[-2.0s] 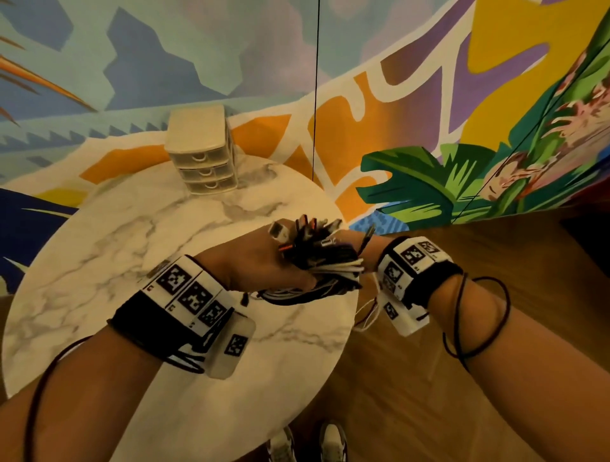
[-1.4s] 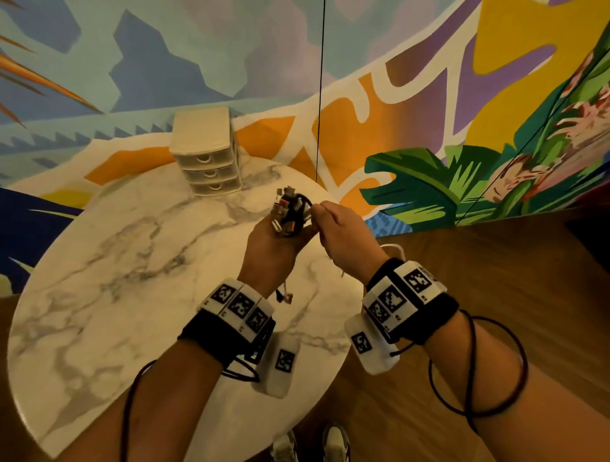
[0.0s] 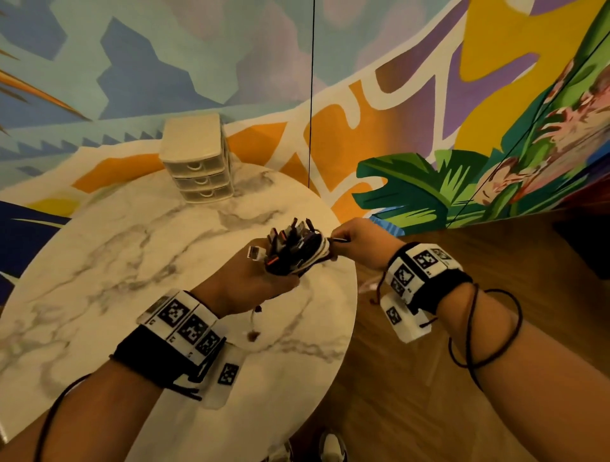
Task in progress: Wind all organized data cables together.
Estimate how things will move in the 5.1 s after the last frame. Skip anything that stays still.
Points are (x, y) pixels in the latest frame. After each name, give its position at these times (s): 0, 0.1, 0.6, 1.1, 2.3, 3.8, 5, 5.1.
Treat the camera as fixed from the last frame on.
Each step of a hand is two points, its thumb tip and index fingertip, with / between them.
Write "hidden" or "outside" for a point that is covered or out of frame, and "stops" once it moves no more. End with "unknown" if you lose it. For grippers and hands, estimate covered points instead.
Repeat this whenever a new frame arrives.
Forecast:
bundle of black and white data cables: (297, 251) (291, 251) (278, 235) (283, 233) (256, 244) (259, 229) (251, 226) (254, 226)
left hand: (301, 277)/(302, 267) (289, 274)/(298, 268) (294, 215)/(299, 222) (279, 230)/(286, 221) (253, 238)/(251, 247) (252, 225)/(250, 231) (244, 222)/(244, 230) (245, 223)/(247, 231)
right hand: (327, 244)/(333, 257) (329, 225)/(334, 247) (291, 226)/(295, 255) (275, 301)/(283, 308) (305, 250)/(307, 269) (293, 315)/(289, 297) (244, 329)/(244, 331) (245, 332)/(238, 334)

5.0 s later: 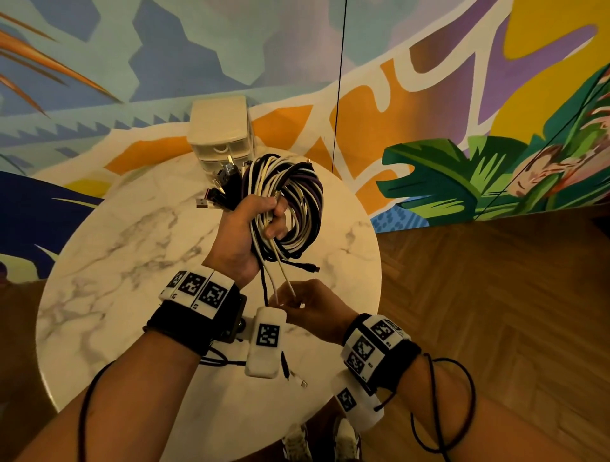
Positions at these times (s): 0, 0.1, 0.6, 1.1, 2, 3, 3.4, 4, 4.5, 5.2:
bundle of black and white data cables: (281, 207) (284, 207) (300, 237) (307, 244) (292, 235) (288, 230) (292, 230) (293, 233) (299, 237) (293, 238)
left hand: (275, 202)/(274, 210) (276, 203)/(278, 211) (293, 234)/(318, 210) (300, 244)/(316, 246) (306, 247)/(305, 244) (293, 228)/(295, 228) (301, 230)/(304, 225) (297, 233)/(303, 227) (307, 237)/(311, 233) (302, 236)/(313, 225)
right hand: (270, 310)/(271, 312) (271, 313)/(264, 314) (302, 306)/(314, 301) (333, 262)/(326, 253) (322, 227)/(301, 256) (310, 212)/(304, 245) (312, 210)/(302, 238) (309, 215)/(302, 232) (318, 224)/(310, 232) (313, 222)/(310, 242)

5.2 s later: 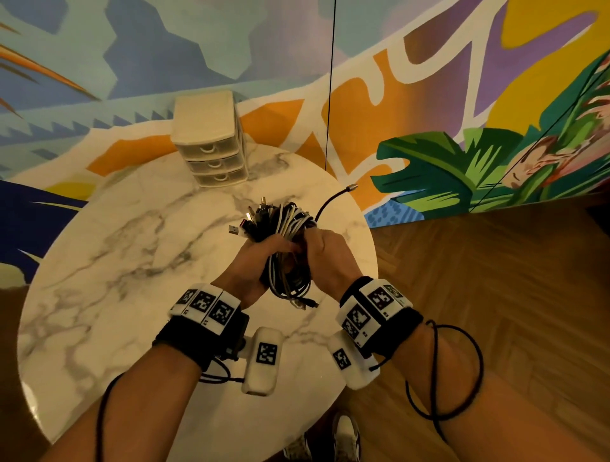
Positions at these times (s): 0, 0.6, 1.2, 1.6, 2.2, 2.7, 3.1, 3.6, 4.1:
bundle of black and white data cables: (284, 248) (266, 254) (268, 255) (270, 257) (277, 259) (275, 250) (270, 253) (261, 261) (251, 257)
left hand: (293, 246)/(306, 233) (264, 248)/(275, 242) (265, 250)/(274, 241) (271, 255)/(276, 252) (281, 256)/(280, 256) (275, 245)/(286, 240) (267, 245)/(279, 242) (256, 249)/(268, 253) (237, 249)/(248, 249)
right hand: (305, 230)/(302, 251) (280, 235)/(269, 222) (279, 246)/(281, 244) (288, 252)/(299, 249) (300, 248)/(316, 250) (290, 246)/(290, 236) (291, 242)/(285, 230) (277, 250)/(280, 254) (284, 234)/(299, 220)

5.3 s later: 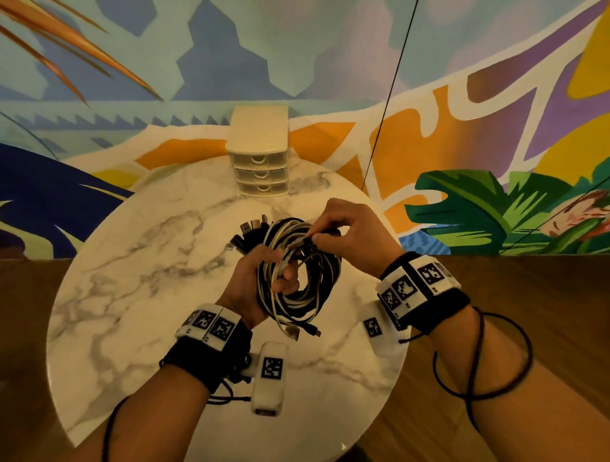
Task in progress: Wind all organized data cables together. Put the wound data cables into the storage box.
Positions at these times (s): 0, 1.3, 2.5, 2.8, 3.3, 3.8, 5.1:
bundle of black and white data cables: (295, 268) (326, 223) (207, 232) (206, 229) (206, 228) (191, 200) (249, 201)
clear plastic drawer: (263, 188) (263, 188) (263, 188) (263, 188) (263, 188) (263, 188) (259, 205)
left hand: (289, 255)/(305, 246) (322, 209)/(327, 205) (195, 224)/(195, 226) (198, 222)/(198, 232) (197, 221)/(201, 224) (188, 197)/(183, 198) (247, 193)/(243, 202)
right hand: (313, 237)/(309, 237) (351, 204)/(352, 200) (260, 237)/(247, 236) (233, 233)/(223, 225) (227, 227)/(232, 220) (257, 209)/(259, 198) (276, 227)/(280, 220)

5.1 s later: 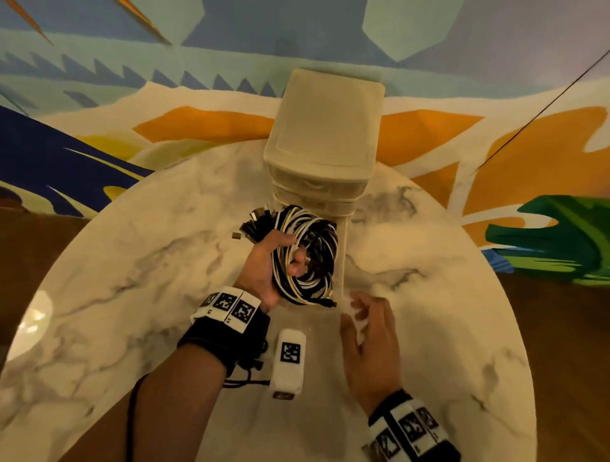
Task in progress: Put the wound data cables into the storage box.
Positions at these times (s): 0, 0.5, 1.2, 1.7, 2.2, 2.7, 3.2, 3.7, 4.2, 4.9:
bundle of black and white data cables: (301, 253) (313, 253) (309, 278) (302, 259) (318, 269) (323, 281) (324, 278) (318, 265) (327, 260) (329, 263)
left hand: (299, 241)/(290, 252) (308, 238)/(317, 247) (306, 243)/(311, 244) (315, 244)/(300, 239) (314, 259)/(310, 231) (318, 251)/(303, 224) (320, 263)/(306, 241) (311, 254)/(297, 221) (312, 255)/(303, 213) (309, 266)/(294, 220)
right hand: (344, 315)/(347, 293) (330, 262)/(335, 232) (282, 214)/(285, 224) (287, 211)/(288, 221) (295, 235)/(293, 206) (299, 235)/(303, 232) (304, 229)/(304, 218) (314, 232)/(315, 210) (355, 259)/(374, 233) (373, 207)/(372, 206)

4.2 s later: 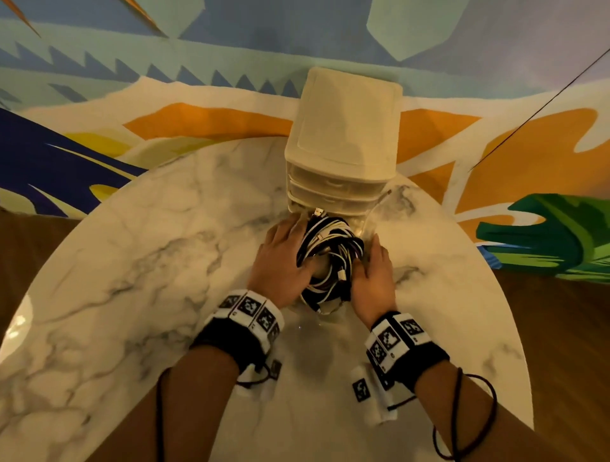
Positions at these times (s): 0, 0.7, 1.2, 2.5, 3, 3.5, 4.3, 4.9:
bundle of black and white data cables: (329, 260) (332, 263) (326, 265) (331, 271) (338, 276) (322, 275) (307, 264) (307, 260)
clear plastic drawer: (334, 265) (334, 265) (334, 265) (334, 265) (334, 265) (334, 265) (309, 255) (299, 251)
left hand: (314, 255)/(305, 213) (311, 266)/(296, 220) (311, 266)/(293, 221) (321, 254)/(325, 230) (335, 269)/(331, 234) (313, 241)/(295, 250) (296, 225)/(298, 215) (304, 248)/(300, 214)
right hand: (356, 258)/(375, 233) (375, 206)/(374, 206) (335, 255)/(330, 251) (336, 263)/(329, 222) (336, 268)/(335, 227) (331, 265)/(323, 228) (318, 253)/(304, 221) (314, 251)/(306, 223)

